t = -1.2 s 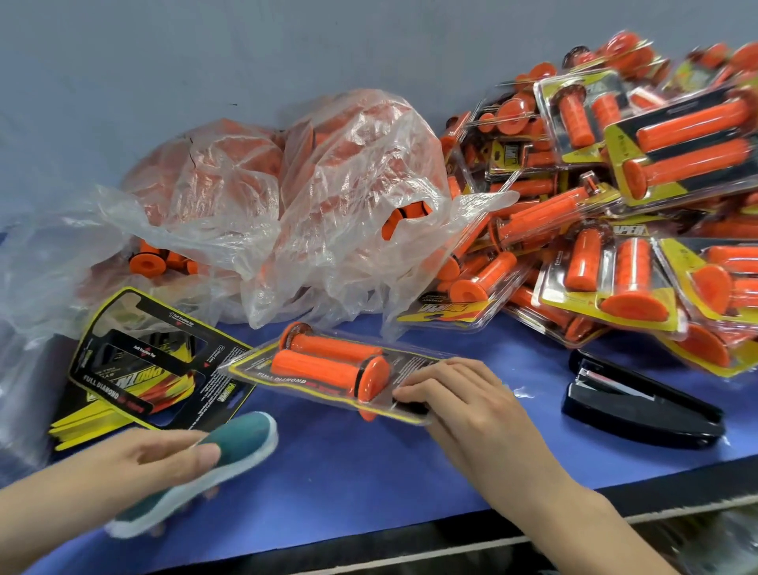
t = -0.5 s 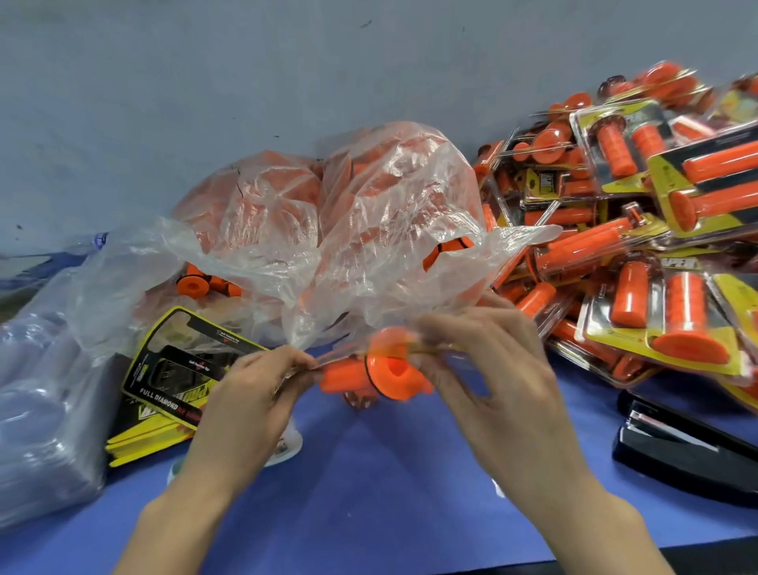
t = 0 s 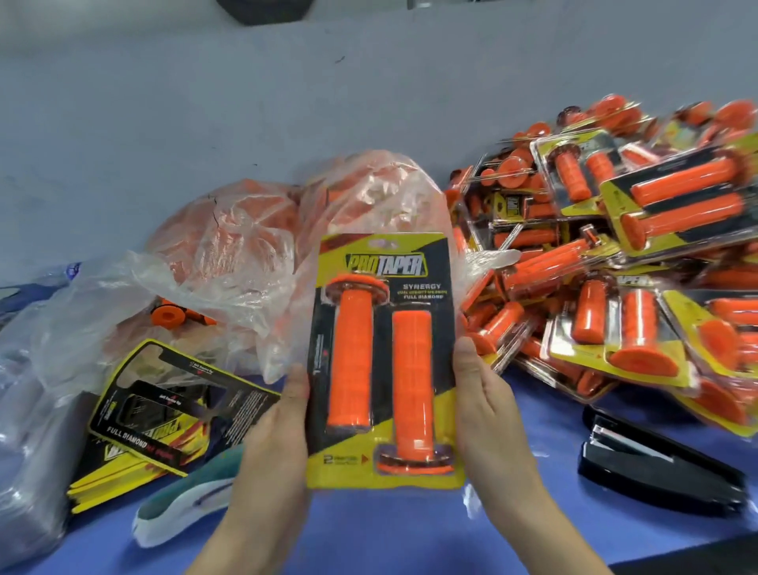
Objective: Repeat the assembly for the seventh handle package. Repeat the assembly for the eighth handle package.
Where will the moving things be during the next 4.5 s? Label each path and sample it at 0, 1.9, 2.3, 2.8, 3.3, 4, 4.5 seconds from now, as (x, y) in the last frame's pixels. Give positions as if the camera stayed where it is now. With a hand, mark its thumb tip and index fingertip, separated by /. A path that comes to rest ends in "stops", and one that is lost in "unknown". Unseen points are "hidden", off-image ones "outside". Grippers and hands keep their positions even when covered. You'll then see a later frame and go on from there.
sealed package of orange grips: (384, 362) (535, 103) hidden hidden hidden hidden hidden
left hand: (301, 368)/(344, 374) (41, 389)/(14, 378) (30, 491)/(20, 429) outside outside outside outside
right hand: (462, 339)/(414, 357) (216, 437)/(194, 409) (24, 511)/(22, 460) (35, 516)/(8, 470) (31, 505)/(8, 465) outside outside

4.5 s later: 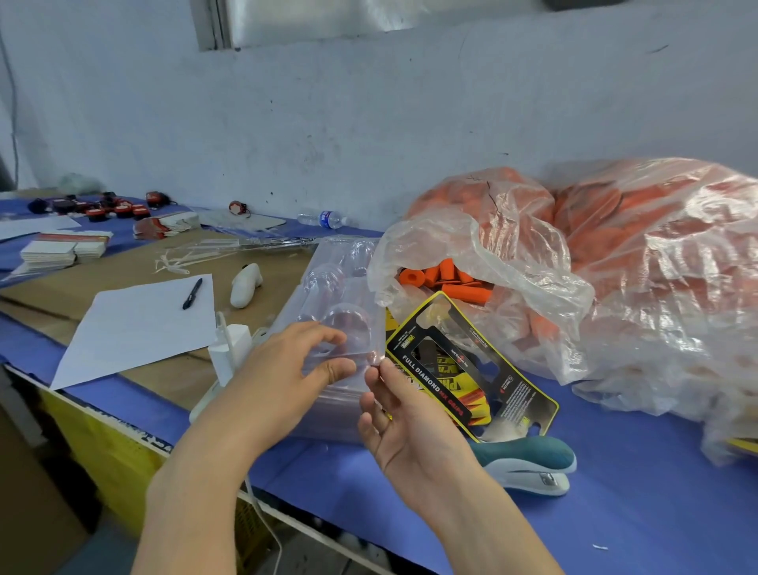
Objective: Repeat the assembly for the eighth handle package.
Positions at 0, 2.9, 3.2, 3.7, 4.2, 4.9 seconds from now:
clear plastic clamshell: (334, 314) (360, 214) (349, 281) (357, 307) (338, 268) (346, 292)
left hand: (356, 361)/(351, 337) (325, 292)/(348, 255) (343, 349)/(355, 336) (367, 391)/(372, 321) (331, 369)/(332, 328) (354, 376)/(357, 332)
right hand: (372, 363)/(361, 364) (405, 193)/(360, 211) (410, 316)/(379, 309) (422, 320)/(376, 310) (344, 305)/(331, 267) (350, 352)/(358, 319)

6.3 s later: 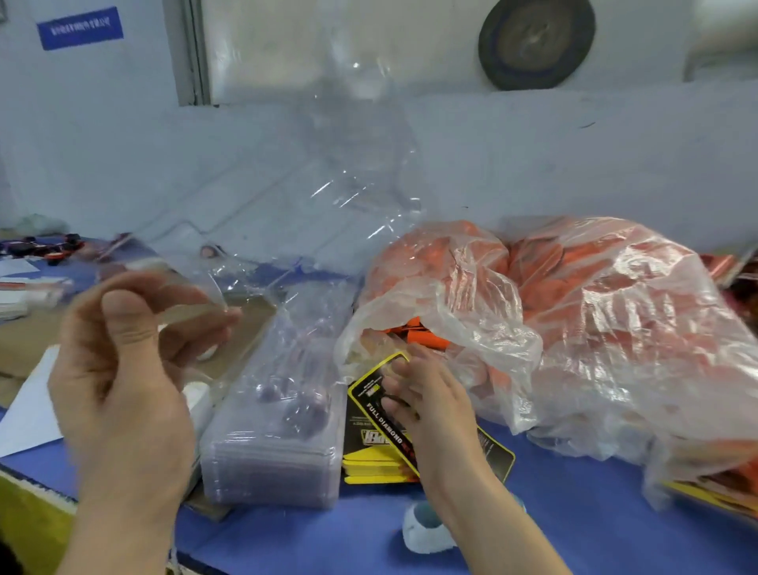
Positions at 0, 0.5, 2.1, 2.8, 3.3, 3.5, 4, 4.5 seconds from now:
clear plastic clamshell: (278, 219) (661, 388) outside outside stops
black and yellow backing card: (420, 421) (420, 421) (433, 422) (518, 360) outside outside outside outside
left hand: (122, 300)/(185, 294) (465, 381)/(486, 401) (410, 418)/(404, 412) (529, 370)/(533, 333) (707, 480)/(738, 486) (708, 503)/(730, 511) (736, 535)/(720, 503) outside/(633, 509)
right hand: (407, 360)/(398, 345) outside (633, 570)/(604, 530) (685, 507)/(656, 480) outside outside outside outside

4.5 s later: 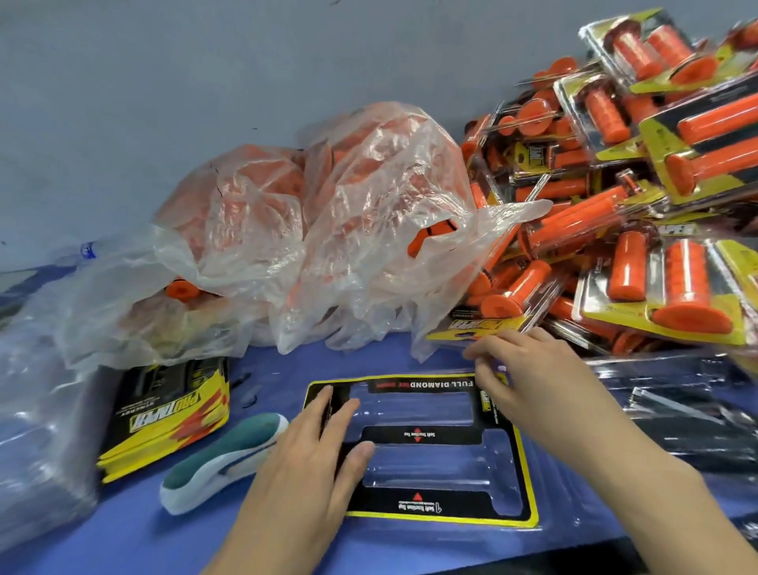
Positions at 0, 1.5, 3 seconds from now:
clear plastic clamshell: (557, 445) (531, 449) (530, 449)
black and yellow backing card: (417, 448) (399, 446) (397, 441)
left hand: (367, 438)/(358, 380) (525, 538)/(518, 519) (511, 538)/(515, 519)
right hand: (477, 362)/(462, 356) (517, 363)/(493, 397) (521, 368)/(500, 410)

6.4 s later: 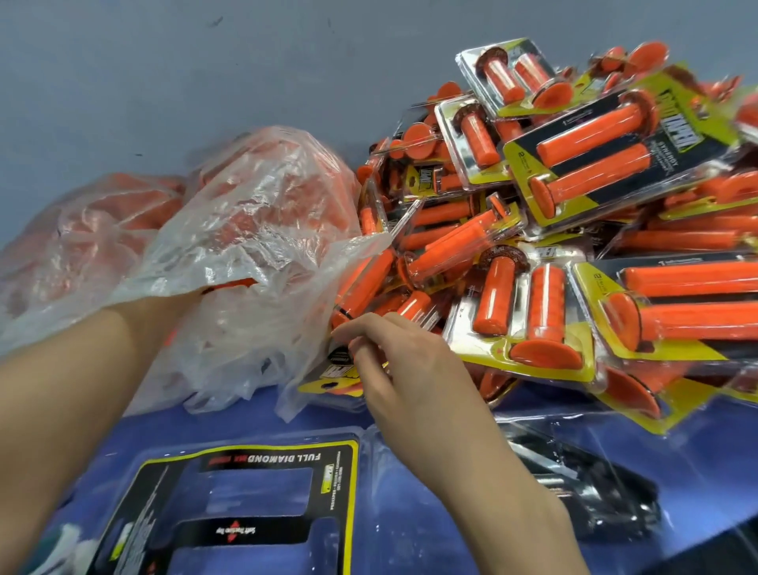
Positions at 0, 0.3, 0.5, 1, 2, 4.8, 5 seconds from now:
orange handle grip: hidden (127, 281) (25, 353) (99, 439) (219, 486) (222, 496) (222, 496)
right hand: (357, 339)/(329, 335) (304, 359)/(273, 347) (198, 387)/(233, 304) (135, 465)/(138, 411) (304, 444)/(295, 426) outside outside

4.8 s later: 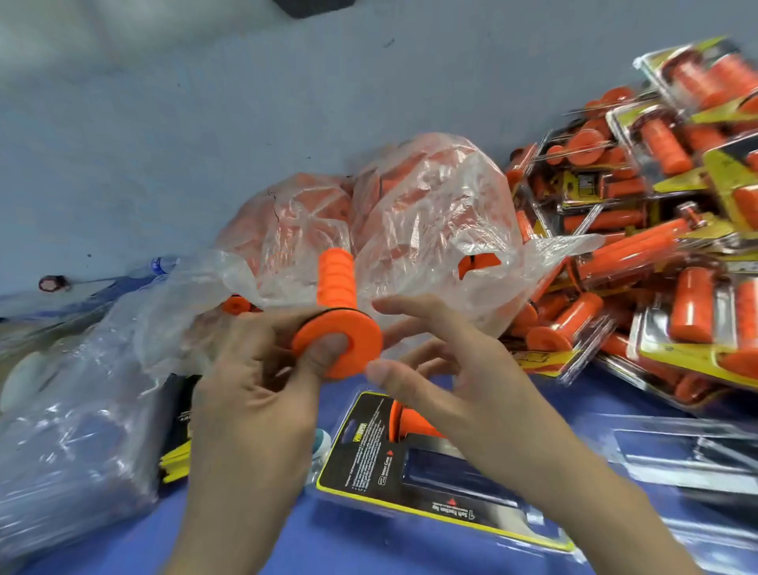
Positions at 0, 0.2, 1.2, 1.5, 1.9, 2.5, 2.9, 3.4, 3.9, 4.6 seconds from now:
clear plastic clamshell: (574, 486) (574, 486) (574, 486) (574, 486) (574, 486) (574, 486) (574, 486) (574, 486) (418, 443) (426, 448)
black and yellow backing card: (438, 472) (438, 472) (438, 472) (438, 472) (438, 472) (438, 472) (438, 472) (438, 472) (438, 472) (419, 462)
orange handle grip: (417, 423) (417, 423) (417, 423) (417, 423) (417, 423) (417, 423) (417, 423) (417, 423) (417, 423) (440, 433)
orange handle grip: (338, 311) (383, 322) (389, 337) (449, 349) (487, 361) (486, 481) (471, 490) (471, 490) (471, 490) (492, 478)
left hand: (349, 332)/(325, 304) (383, 341)/(387, 316) (396, 343)/(381, 321) (475, 389)/(439, 317) (474, 395)/(477, 358) (478, 495)/(497, 466) (401, 414)/(406, 389) (330, 426)/(339, 415) (246, 396)/(264, 377) (464, 498)/(478, 507)
right hand: (372, 372)/(370, 312) (383, 350)/(378, 327) (386, 383)/(398, 318) (442, 344)/(448, 344) (482, 399)/(471, 358) (568, 396)/(542, 373) (632, 431)/(606, 405) outside/(701, 566) (515, 571)/(491, 545) (552, 504)/(546, 505)

